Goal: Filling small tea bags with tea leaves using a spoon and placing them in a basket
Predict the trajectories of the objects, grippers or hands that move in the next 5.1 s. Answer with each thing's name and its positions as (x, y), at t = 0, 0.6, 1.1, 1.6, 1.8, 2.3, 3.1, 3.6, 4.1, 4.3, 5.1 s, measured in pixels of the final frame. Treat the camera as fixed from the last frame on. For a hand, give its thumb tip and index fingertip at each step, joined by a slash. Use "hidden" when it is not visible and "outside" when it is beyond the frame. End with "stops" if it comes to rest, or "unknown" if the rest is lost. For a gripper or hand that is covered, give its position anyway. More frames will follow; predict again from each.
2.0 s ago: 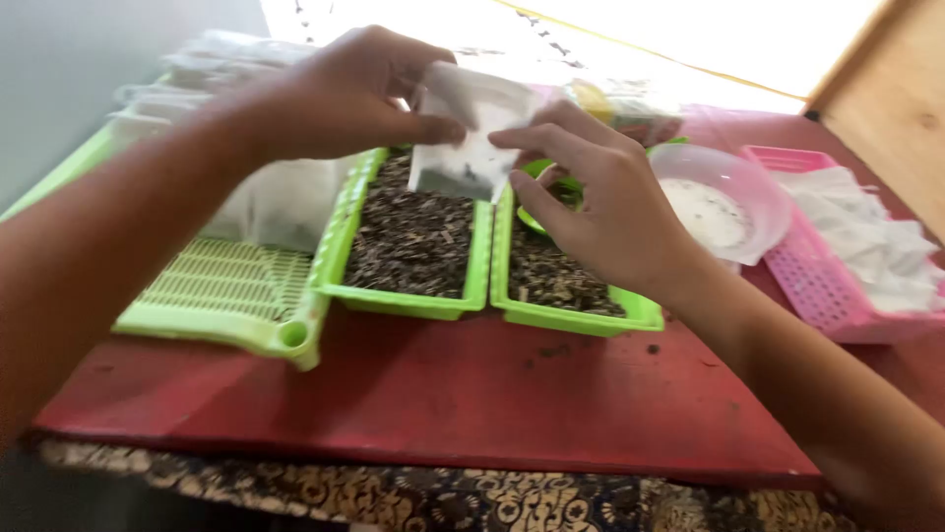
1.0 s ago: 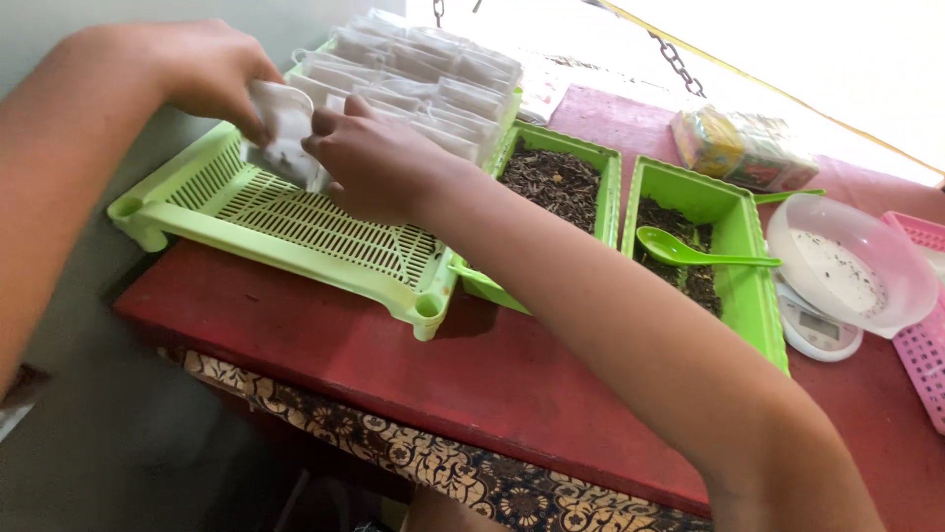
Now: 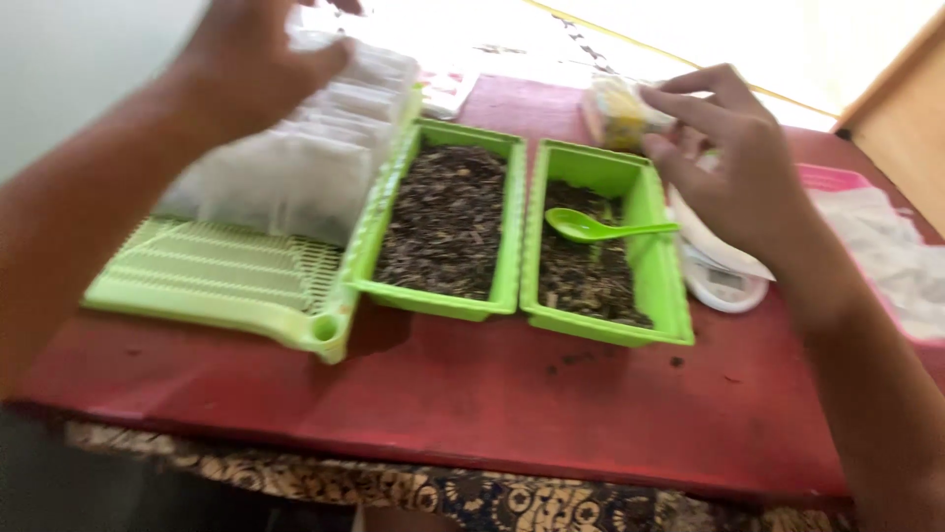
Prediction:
white drawstring tea bag: hidden hidden hidden (869, 210) (878, 185) (722, 137) (575, 157) (585, 183) (603, 202) (603, 208) (615, 197)
left hand: (381, 54)/(384, 18) (825, 184)/(841, 185) (865, 220)/(861, 205) (851, 191)/(862, 192) (867, 156)/(889, 142) (752, 101)/(757, 99) (576, 145)/(578, 134) (607, 191)/(599, 174) (619, 201)/(625, 188) (630, 195)/(637, 198) (634, 254)/(653, 149)
right hand: (650, 138)/(642, 89) outside (926, 190)/(928, 228) (915, 184)/(916, 208) (942, 171)/outside outside (653, 209)/(654, 190) (638, 224)/(621, 196) (645, 216)/(635, 210) (643, 221)/(636, 220) (651, 223)/(644, 217)

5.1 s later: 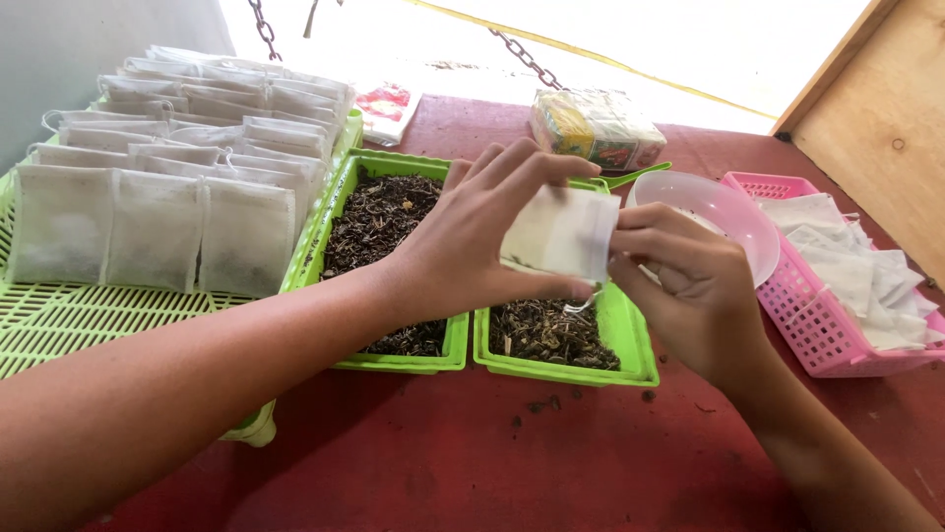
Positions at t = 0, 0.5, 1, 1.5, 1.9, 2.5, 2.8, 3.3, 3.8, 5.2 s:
white drawstring tea bag: (560, 235) (575, 240) (572, 234) (564, 249) (558, 262) (538, 218) (530, 202) (539, 186) (518, 190) (510, 193)
green plastic spoon: (561, 255) (561, 255) (561, 255) (561, 255) (561, 255) (561, 255) (561, 255) (576, 224) (564, 203) (550, 196)
left hand: (586, 302)/(595, 181) (547, 278)/(603, 191) (569, 300)/(613, 186) (547, 282)/(585, 215) (571, 317)/(598, 223) (560, 257)/(550, 195) (547, 226)/(542, 176) (564, 211)/(560, 169) (533, 210)/(536, 174) (515, 217)/(526, 175)
right hand: (604, 259)/(595, 253) (600, 275)/(603, 238) (605, 265)/(608, 229) (609, 259)/(605, 243) (593, 276)/(585, 256) (604, 256)/(604, 234) (602, 259)/(603, 253) (606, 236)/(607, 225) (611, 228)/(611, 214) (552, 204)/(574, 219)

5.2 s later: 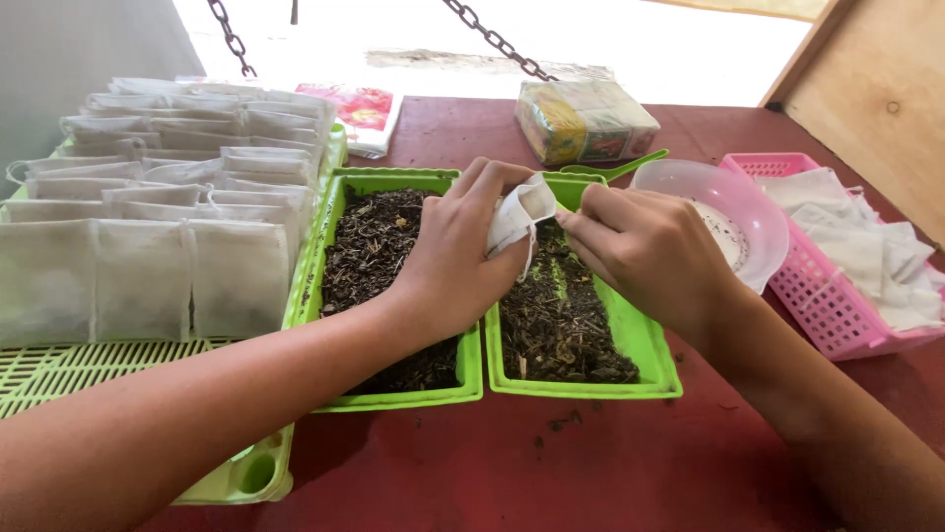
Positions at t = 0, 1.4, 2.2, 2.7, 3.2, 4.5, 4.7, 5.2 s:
white drawstring tea bag: (518, 213) (526, 217) (529, 217) (530, 218) stops
green plastic spoon: (560, 210) (567, 222) (574, 214) (574, 208) (568, 226) (563, 230) (578, 217) (577, 220)
right hand: (563, 219)/(588, 233) (582, 245)/(574, 231) (590, 244)/(586, 233) (596, 221)/(607, 226) (582, 252)/(578, 241) (583, 242)/(580, 229) (587, 226)/(588, 214) (599, 235)/(592, 225)

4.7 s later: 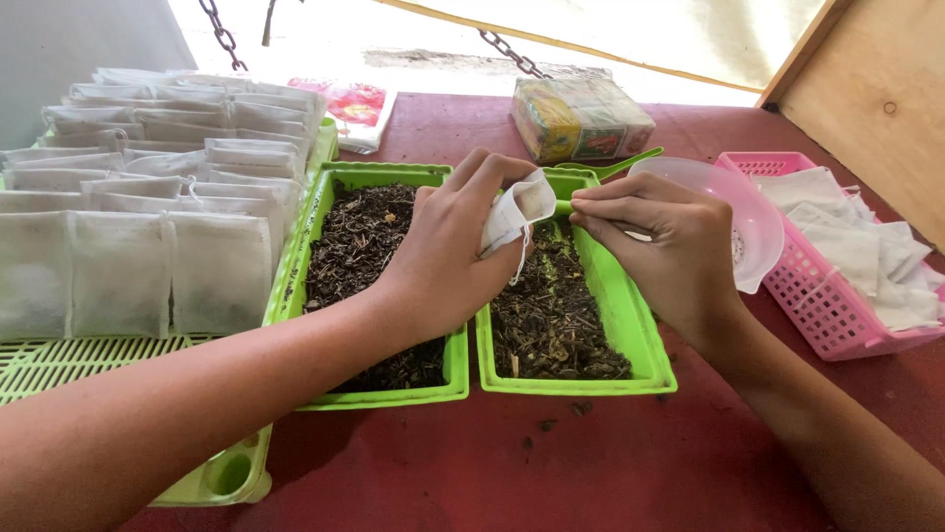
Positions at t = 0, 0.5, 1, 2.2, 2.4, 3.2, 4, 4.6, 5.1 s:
green plastic spoon: (561, 208) (562, 213) (571, 203) (571, 204) (567, 203) (573, 210) (586, 236) (576, 222) (580, 207)
left hand: (516, 238)/(532, 184) (516, 238)/(534, 184) (515, 239)/(534, 186) (519, 240)/(536, 190) (518, 241)/(536, 190) (517, 243)/(537, 194) (519, 244)/(540, 193) stops
right hand: (570, 217)/(571, 205) (583, 228)/(577, 217) (601, 217)/(594, 205) (592, 223)/(585, 202) (590, 225)/(584, 206) (595, 228)/(592, 213) (602, 225)/(607, 225) (597, 221)/(601, 216) (597, 210)/(602, 205)

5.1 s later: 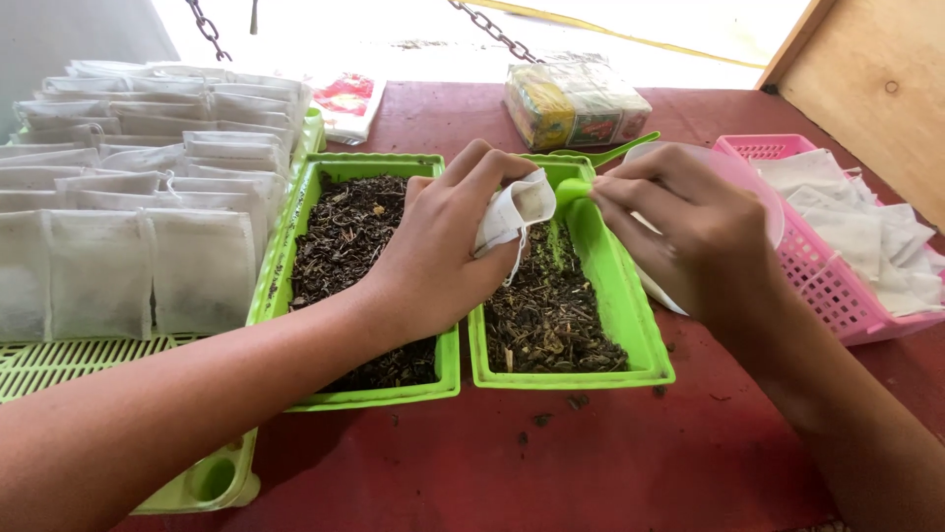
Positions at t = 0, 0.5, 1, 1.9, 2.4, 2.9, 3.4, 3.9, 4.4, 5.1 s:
green plastic spoon: (573, 194) (566, 241) (568, 193) (562, 240) (570, 182) (585, 247) (573, 206) (578, 184) (574, 228) (568, 217)
right hand: (590, 196)/(595, 191) (580, 228)/(593, 234) (586, 208)/(589, 195) (599, 199)/(608, 194) (601, 202)/(601, 194) (629, 192)/(623, 202) (595, 210)/(602, 217) (605, 195)/(606, 190) (615, 198)/(611, 209) (608, 201)/(603, 216)

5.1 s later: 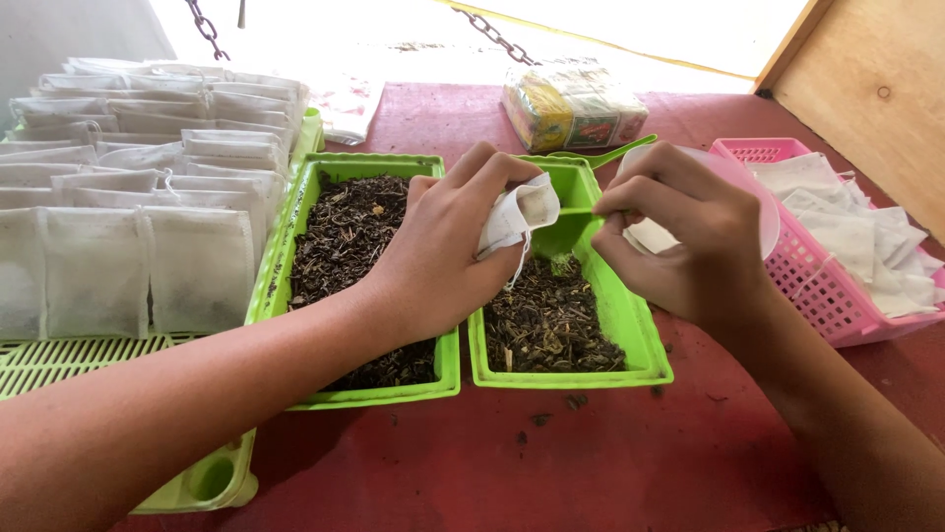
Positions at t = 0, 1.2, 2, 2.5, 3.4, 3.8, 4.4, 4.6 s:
green plastic spoon: (565, 216) (570, 235) (567, 207) (570, 192) (564, 230) (576, 214) (559, 236) (553, 235)
right hand: (605, 200)/(600, 215) (616, 189)/(610, 207) (579, 208)/(574, 207) (591, 205)/(588, 202) (604, 199)/(601, 208) (613, 187)/(608, 188) (594, 208)/(583, 208) (592, 207)/(579, 201)

